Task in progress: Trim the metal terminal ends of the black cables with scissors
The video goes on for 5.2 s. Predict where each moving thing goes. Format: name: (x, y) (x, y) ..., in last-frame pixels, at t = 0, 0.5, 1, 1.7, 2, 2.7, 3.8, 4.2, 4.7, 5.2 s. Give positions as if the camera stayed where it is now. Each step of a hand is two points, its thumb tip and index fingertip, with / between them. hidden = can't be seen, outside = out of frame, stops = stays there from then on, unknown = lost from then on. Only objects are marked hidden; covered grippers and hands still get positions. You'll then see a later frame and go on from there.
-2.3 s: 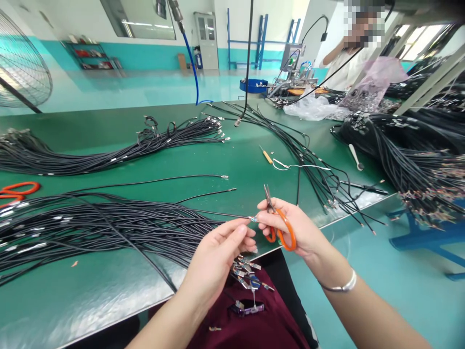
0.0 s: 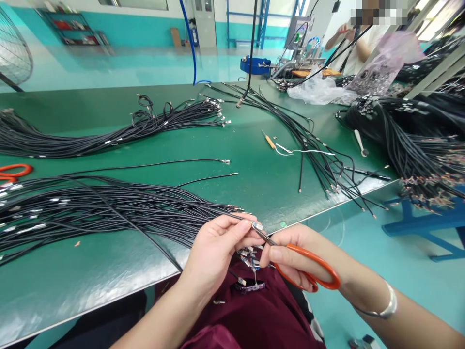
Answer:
orange-handled scissors: (296, 261) (293, 258) (304, 235) (290, 242) (290, 243) (289, 244) (278, 264) stops
black cable with metal terminal: (231, 216) (231, 216) (232, 216) (232, 218) (231, 218) (231, 218) (225, 223) stops
left hand: (253, 221)/(255, 221) (252, 221)/(254, 220) (251, 222)/(255, 220) (254, 225)/(254, 224) (253, 228)/(248, 223) (252, 228)/(249, 222) (245, 243)/(247, 246) stops
right hand: (264, 253)/(265, 271) (260, 255)/(264, 272) (271, 230)/(273, 229) (260, 227)/(262, 221) (259, 228)/(263, 222) (262, 229)/(265, 224) (255, 264)/(256, 250) (256, 261)/(256, 251) stops

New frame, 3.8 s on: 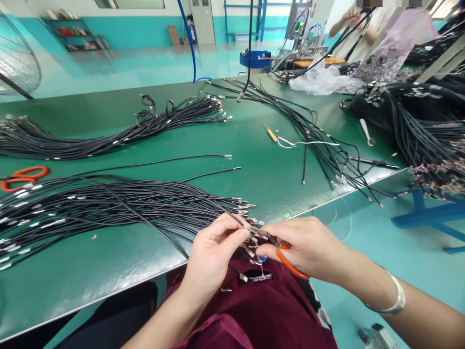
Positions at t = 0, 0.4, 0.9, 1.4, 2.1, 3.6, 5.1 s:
orange-handled scissors: (282, 251) (281, 251) (281, 251) (282, 251) (284, 252) (283, 249) (293, 219)
black cable with metal terminal: (229, 213) (228, 214) (229, 215) (230, 215) (230, 214) (232, 215) (236, 197)
left hand: (249, 231)/(251, 234) (249, 232)/(250, 237) (249, 231)/(251, 237) (250, 232)/(251, 236) (250, 232)/(252, 237) (250, 231)/(252, 235) (256, 212)/(256, 205)
right hand: (260, 251)/(260, 239) (260, 249)/(261, 240) (261, 246)/(263, 241) (261, 247)/(262, 242) (262, 248)/(265, 248) (264, 241)/(268, 244) (260, 212)/(264, 206)

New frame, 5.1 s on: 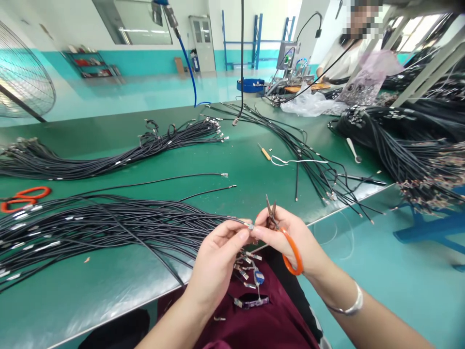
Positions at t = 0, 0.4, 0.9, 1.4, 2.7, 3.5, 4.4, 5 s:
orange-handled scissors: (283, 239) (283, 240) (281, 245) (278, 211) (243, 171) (242, 173) (252, 236) (250, 244)
black cable with metal terminal: (206, 193) (206, 193) (206, 193) (217, 187) (202, 180) (203, 181) (200, 220) (198, 220)
left hand: (248, 233)/(248, 226) (250, 231)/(250, 230) (248, 235)/(247, 236) (217, 194)/(222, 191) (218, 179)/(222, 178) (217, 177)/(224, 178) (220, 228)/(221, 232) (219, 233)/(219, 238)
right hand: (252, 233)/(257, 227) (254, 234)/(258, 226) (250, 237)/(257, 231) (258, 209)/(259, 208) (223, 173)/(227, 171) (223, 175)/(226, 173) (228, 239)/(230, 230) (230, 243)/(240, 236)

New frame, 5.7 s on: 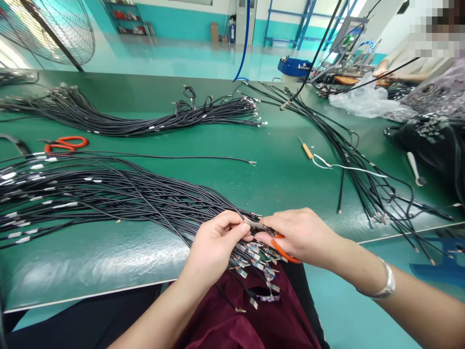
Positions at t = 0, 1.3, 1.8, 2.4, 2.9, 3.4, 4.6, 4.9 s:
orange-handled scissors: (278, 243) (281, 244) (281, 246) (280, 245) (279, 246) (278, 245) (305, 228) (295, 248)
left hand: (251, 226)/(250, 232) (252, 227)/(252, 236) (251, 226)/(251, 236) (252, 227)/(251, 233) (252, 227)/(251, 235) (252, 227)/(252, 234) (252, 208)/(254, 211) (252, 208)/(252, 213)
right hand: (259, 235)/(263, 230) (264, 235)/(266, 230) (261, 235)/(264, 233) (262, 234)/(267, 232) (263, 234)/(270, 234) (259, 237)/(271, 237) (276, 217)/(267, 217) (269, 235)/(268, 254)

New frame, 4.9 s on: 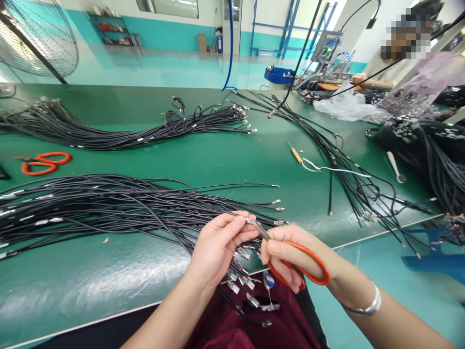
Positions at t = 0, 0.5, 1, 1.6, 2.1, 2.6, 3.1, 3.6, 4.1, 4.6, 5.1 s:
orange-handled scissors: (289, 256) (287, 255) (287, 254) (286, 253) (292, 258) (282, 232) (287, 228) (327, 255) (336, 215) (323, 196) (327, 201)
black cable with metal terminal: (232, 184) (232, 184) (232, 184) (232, 184) (232, 184) (232, 184) (232, 184) (232, 184) (256, 184) (262, 198) (261, 201)
left hand: (245, 219)/(246, 223) (246, 220)/(246, 223) (247, 219)/(246, 221) (247, 221)/(245, 223) (246, 220)/(246, 220) (246, 219)/(243, 210) (254, 219)/(258, 221) (252, 237)/(266, 232) (277, 182)/(279, 187) (289, 193)/(297, 196) (291, 197)/(300, 198)
right hand: (263, 245)/(264, 265) (260, 245)/(262, 265) (260, 244)/(261, 265) (261, 243)/(262, 264) (267, 254)/(270, 268) (256, 217)/(260, 211) (262, 220)/(264, 213) (297, 245)/(291, 236) (315, 207)/(311, 197) (301, 188)/(303, 180) (306, 191)/(306, 183)

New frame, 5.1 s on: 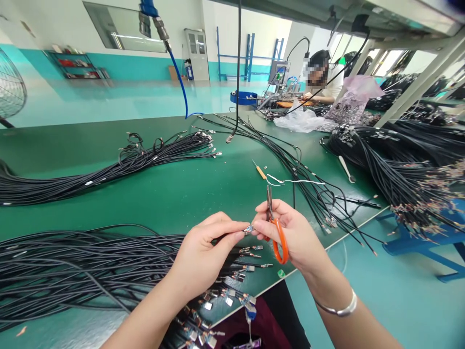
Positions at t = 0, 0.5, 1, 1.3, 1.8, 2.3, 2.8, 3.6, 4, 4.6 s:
orange-handled scissors: (276, 231) (283, 243) (291, 291) (296, 315) (296, 334) (295, 333) (293, 309) outside outside outside
black cable with metal terminal: hidden hidden (236, 267) (228, 273) (223, 282) (223, 285) (229, 278) (231, 284) (233, 286) (234, 287)
left hand: (243, 232)/(253, 231) (238, 255)/(245, 255) (260, 277)/(262, 282) (252, 291)/(256, 297) (245, 304)/(252, 311) (245, 312)/(253, 320) (254, 298)/(251, 313) (259, 291)/(260, 291) (263, 299)/(260, 300) (264, 299)/(261, 303)
right hand: (255, 225)/(258, 213) (260, 230)/(264, 219) (266, 274)/(274, 262) (263, 309)/(262, 287) (272, 333)/(268, 307) (272, 331)/(272, 311) (262, 306)/(266, 284) outside outside (293, 346)/outside

